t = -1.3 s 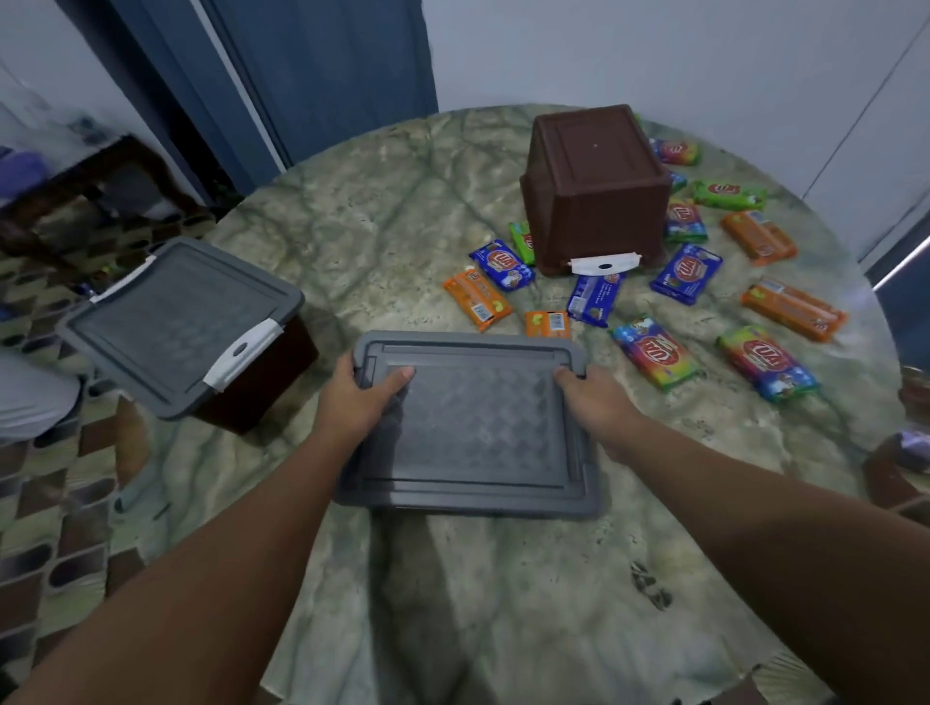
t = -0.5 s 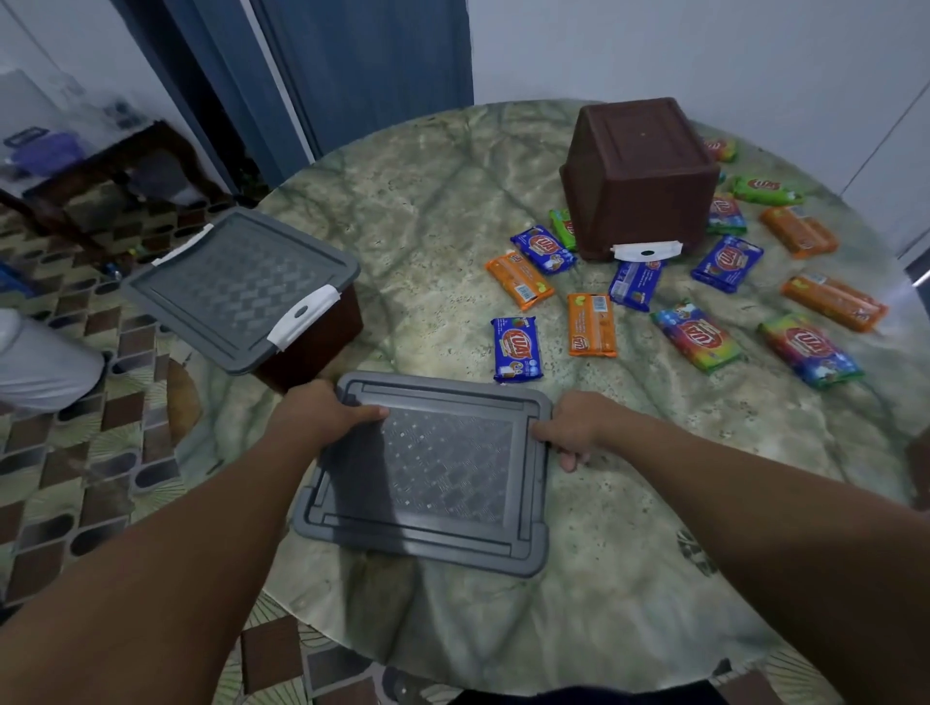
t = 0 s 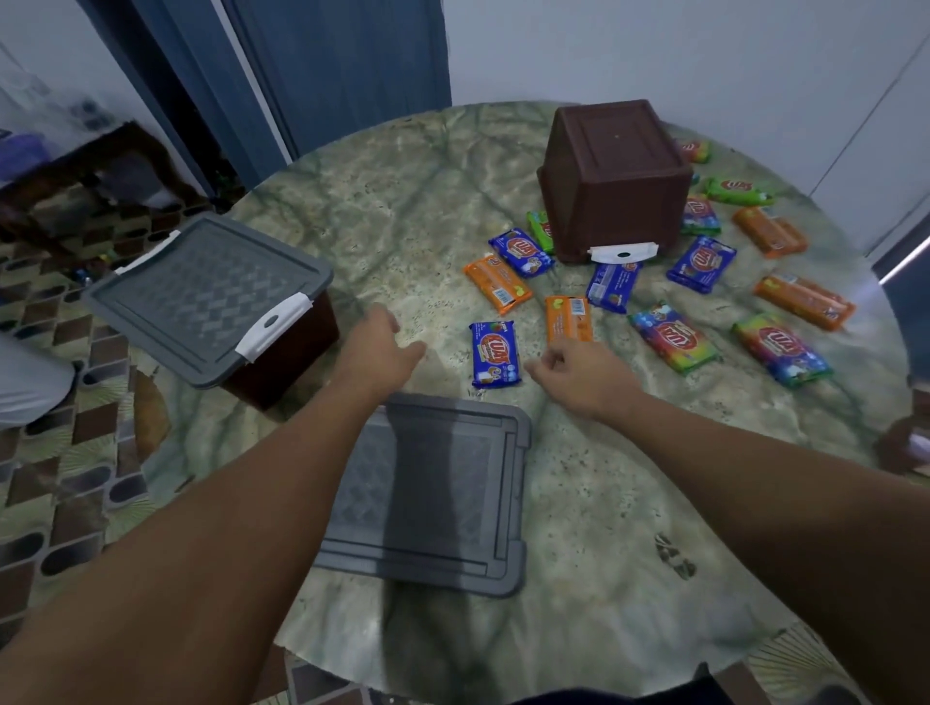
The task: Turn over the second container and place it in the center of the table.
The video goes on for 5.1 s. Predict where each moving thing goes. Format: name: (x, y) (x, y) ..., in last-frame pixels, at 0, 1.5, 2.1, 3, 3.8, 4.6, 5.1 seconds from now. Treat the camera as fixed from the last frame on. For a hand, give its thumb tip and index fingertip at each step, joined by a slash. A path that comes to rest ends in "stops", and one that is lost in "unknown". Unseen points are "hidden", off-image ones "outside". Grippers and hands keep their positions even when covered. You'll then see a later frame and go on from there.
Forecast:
brown plastic container: (615, 182) (615, 182) (620, 178) (639, 130) (647, 212) (617, 278) (652, 318)
left hand: (423, 343)/(394, 330) (621, 248)/(611, 259) (616, 252)/(596, 263) (662, 169)/(636, 154) (562, 233)/(594, 184) (521, 246)/(506, 247) (558, 337)/(553, 282)
right hand: (525, 360)/(548, 376) (698, 206)/(694, 217) (695, 121)/(670, 165) (694, 152)/(680, 173) (764, 94)/(697, 171) (702, 184)/(693, 216) (720, 211)/(702, 223)

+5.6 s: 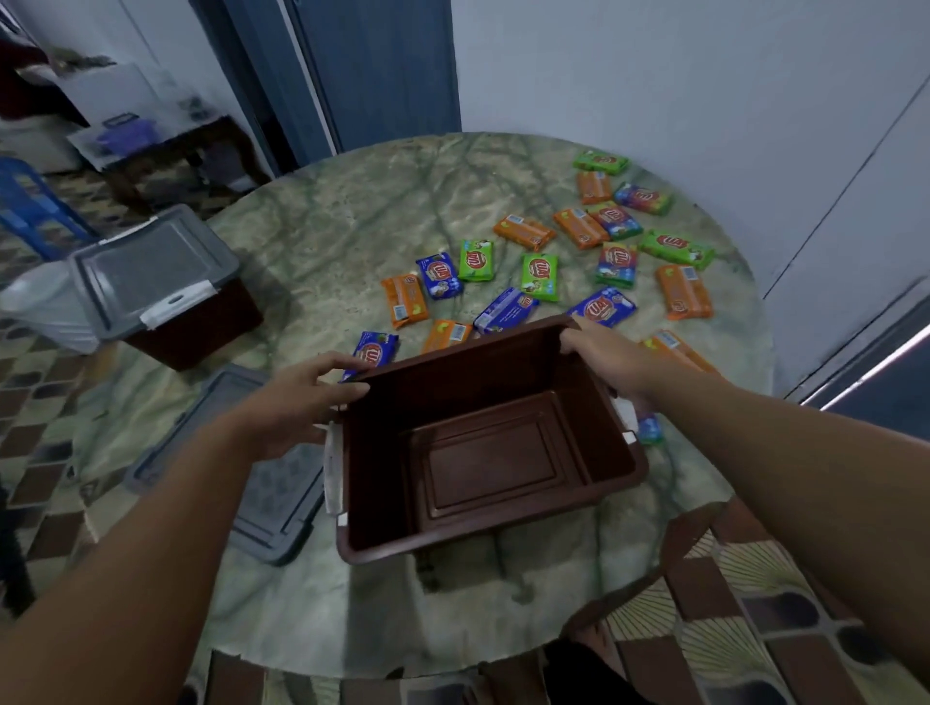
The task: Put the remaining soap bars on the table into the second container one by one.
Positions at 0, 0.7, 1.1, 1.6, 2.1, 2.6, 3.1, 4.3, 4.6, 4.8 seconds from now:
brown plastic container: (484, 439) (489, 497) (496, 503) stops
rainbow soap bar: (533, 369) (533, 369) (533, 369) (533, 369) (540, 357) (545, 336) (511, 279) (455, 427) (462, 472) (467, 483)
rainbow soap bar: (648, 427) (648, 427) (648, 427) (648, 427) (617, 404) (609, 363) (586, 291) (489, 425) (501, 463) (503, 471)
left hand: (366, 394)/(374, 374) (396, 403)/(393, 383) (505, 336)/(496, 345) (550, 351)/(526, 357) (551, 371)/(506, 331) (565, 364)/(551, 353) (524, 289)/(500, 266) (464, 465)/(446, 397) (455, 506)/(463, 445) (454, 506)/(462, 462)
right hand: (563, 345)/(548, 344) (572, 366)/(560, 388) (587, 340)/(595, 353) (599, 378)/(628, 363) (601, 404)/(637, 363) (587, 380)/(628, 369) (550, 301)/(607, 282) (496, 477)/(481, 397) (519, 496)/(488, 428) (525, 492)/(492, 440)

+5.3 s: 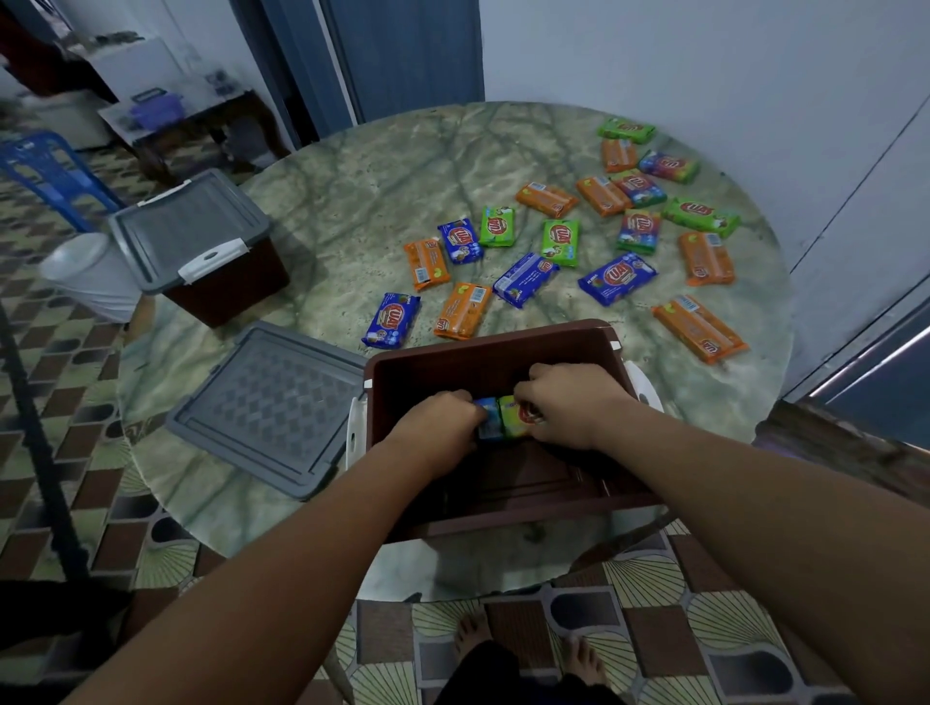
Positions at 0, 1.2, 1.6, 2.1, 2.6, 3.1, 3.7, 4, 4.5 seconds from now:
brown plastic container: (501, 443) (502, 407) stops
rainbow soap bar: (488, 419) (458, 388) stops
rainbow soap bar: (520, 416) (526, 375) stops
blue soap bar: (391, 320) (391, 320) (391, 320) (401, 314) (399, 287) (410, 275) (439, 260) (450, 282) (483, 373)
orange soap bar: (464, 310) (464, 310) (464, 310) (457, 309) (454, 326) (446, 311) (477, 263) (498, 277) (514, 361)
left hand: (480, 434)/(484, 414) (448, 337)/(430, 327) (408, 281)/(399, 290) (408, 319)/(372, 298) (399, 307)/(387, 296) (419, 290)/(404, 279) (451, 269)/(433, 247) (462, 297)/(438, 255) (492, 401)/(477, 337)
right hand: (528, 421)/(517, 393) (478, 312)/(502, 312) (470, 291)/(469, 282) (470, 314)/(461, 287) (475, 314)/(432, 294) (454, 330)/(452, 290) (470, 291)/(481, 238) (490, 308)/(504, 253) (510, 397)/(514, 332)

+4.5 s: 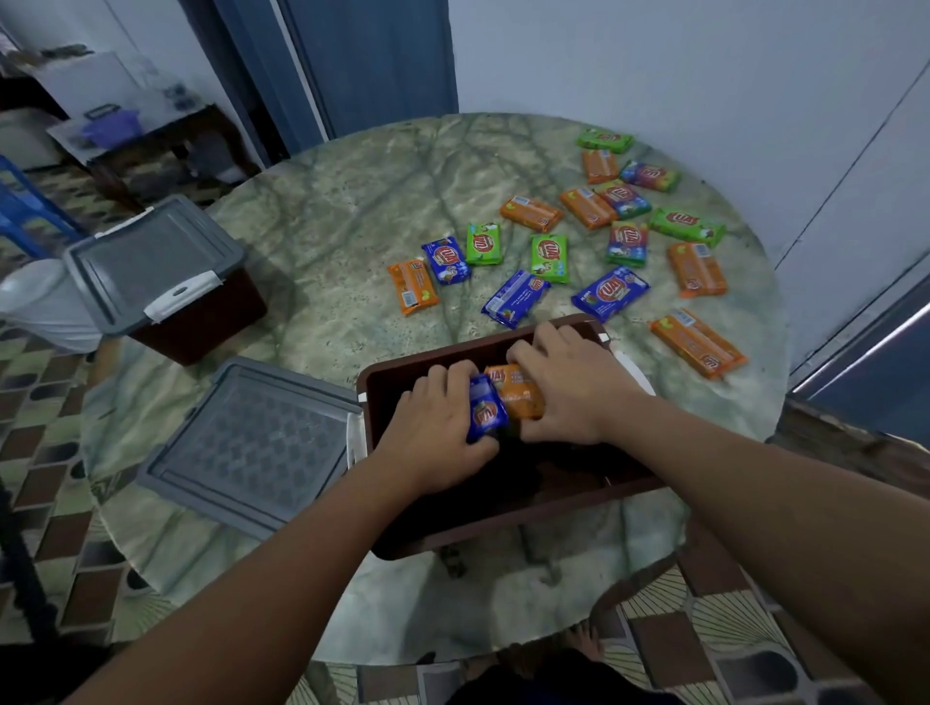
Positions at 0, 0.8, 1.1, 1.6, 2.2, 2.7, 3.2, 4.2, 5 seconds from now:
brown plastic container: (506, 454) (506, 454) (506, 454) (510, 437) (495, 390) stops
blue soap bar: (485, 407) (493, 470) (458, 410) stops
orange soap bar: (516, 391) (531, 460) (534, 396) stops
orange soap bar: (413, 285) (413, 285) (413, 285) (413, 285) (413, 285) (413, 285) (417, 270) (423, 296) (438, 245)
blue soap bar: (516, 297) (516, 297) (516, 297) (516, 297) (516, 297) (516, 297) (507, 295) (505, 308) (486, 263)
left hand: (498, 439)/(477, 370) (488, 492)/(491, 436) (481, 405)/(471, 377) (447, 354)/(440, 343) (435, 320)/(432, 307) (428, 246)/(430, 279) (422, 277)/(418, 283) (437, 299)/(420, 295) (452, 254)/(435, 249)
right hand: (518, 434)/(516, 362) (551, 489)/(527, 419) (515, 388)/(523, 374) (519, 346)/(500, 322) (505, 313)/(494, 295) (493, 264)/(500, 266) (501, 282)/(501, 270) (520, 307)/(489, 281) (477, 284)/(483, 238)

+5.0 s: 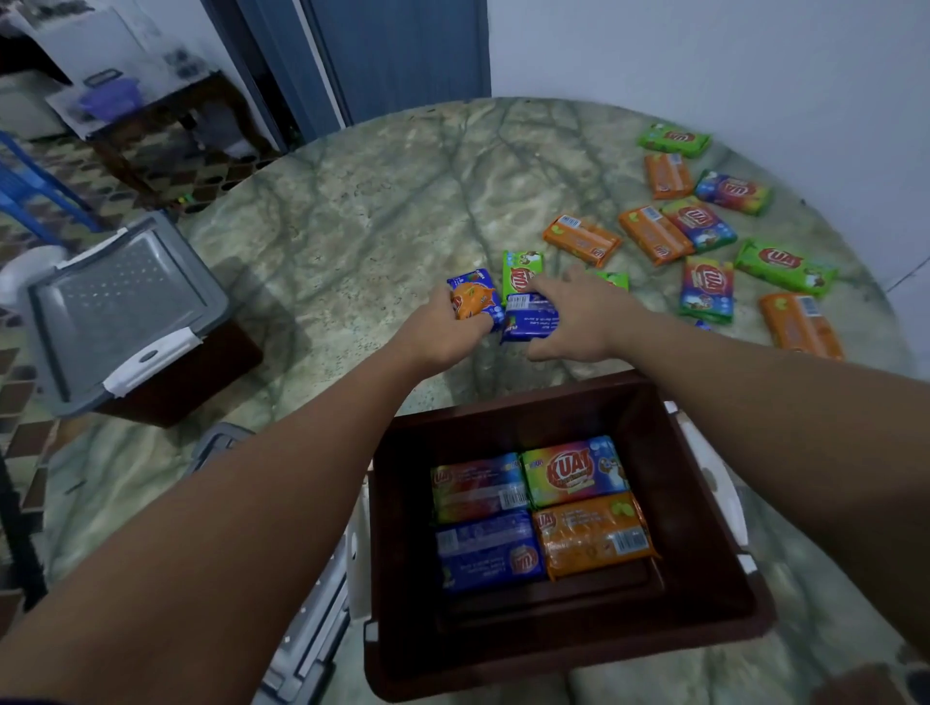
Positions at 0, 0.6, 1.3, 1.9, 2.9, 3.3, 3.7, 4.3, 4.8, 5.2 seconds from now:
brown plastic container: (552, 531) (552, 531) (552, 531) (552, 531) (546, 470) (548, 472) (561, 476) stops
orange soap bar: (471, 299) (501, 325) (514, 460) (509, 457) (488, 420) stops
blue soap bar: (529, 317) (553, 335) (560, 465) (553, 457) (575, 415) stops
blue soap bar: (703, 324) (703, 324) (703, 324) (703, 324) (703, 324) (703, 324) (703, 324) (703, 324) (707, 358) (756, 333)
orange soap bar: (811, 447) (811, 447) (811, 447) (811, 447) (811, 447) (811, 447) (811, 447) (811, 447) (799, 433) (775, 412)
left hand: (489, 317)/(467, 304) (524, 383)/(489, 327) (512, 521)/(508, 458) (506, 500)/(513, 460) (466, 388)/(456, 371) (527, 361)/(530, 299) (701, 345)/(725, 327) (722, 361)/(724, 357) (720, 376)/(709, 345) (770, 363)/(747, 314)
right hand: (521, 358)/(528, 290) (545, 394)/(557, 307) (574, 518)/(546, 436) (571, 500)/(551, 437) (595, 375)/(576, 341) (627, 342)/(627, 314) (788, 378)/(799, 352) (803, 415)/(822, 394) (778, 427)/(819, 393) (768, 435)/(809, 403)

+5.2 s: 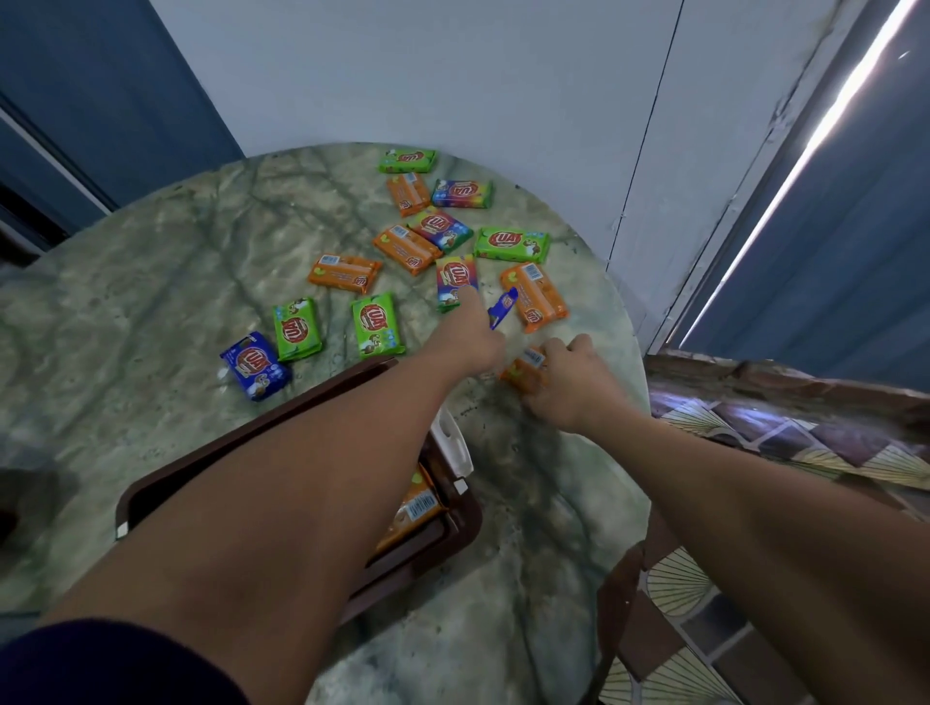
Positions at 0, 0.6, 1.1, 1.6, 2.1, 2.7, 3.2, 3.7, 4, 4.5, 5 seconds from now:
brown plastic container: (400, 516) (400, 516) (400, 516) (400, 516) (400, 516) (332, 509) (316, 476) (307, 479) stops
blue soap bar: (501, 308) (396, 270) (275, 458) (339, 530) (342, 527) (312, 526) stops
orange soap bar: (525, 371) (436, 307) (313, 438) (379, 509) (384, 502) (406, 472) stops
blue soap bar: (256, 365) (256, 365) (256, 365) (256, 365) (256, 365) (256, 365) (256, 365) (256, 365) (261, 366) (243, 353) (219, 351)
left hand: (496, 334)/(472, 299) (394, 298)/(363, 278) (284, 517)/(234, 449) (324, 581)/(313, 526) (317, 575)/(325, 531) (218, 466)/(202, 441) (213, 431)/(204, 406) (216, 360)/(207, 364) (266, 354)/(229, 360) (256, 365)/(249, 362) (224, 366)/(223, 351)
right hand: (519, 393)/(545, 353) (409, 353)/(459, 283) (308, 506)/(302, 410) (390, 538)/(345, 486) (382, 538)/(347, 487) (338, 403)/(300, 380) (316, 377)/(297, 355) (273, 326)/(290, 332) (284, 331)/(297, 335) (288, 339)/(301, 316) (281, 370)/(287, 348)

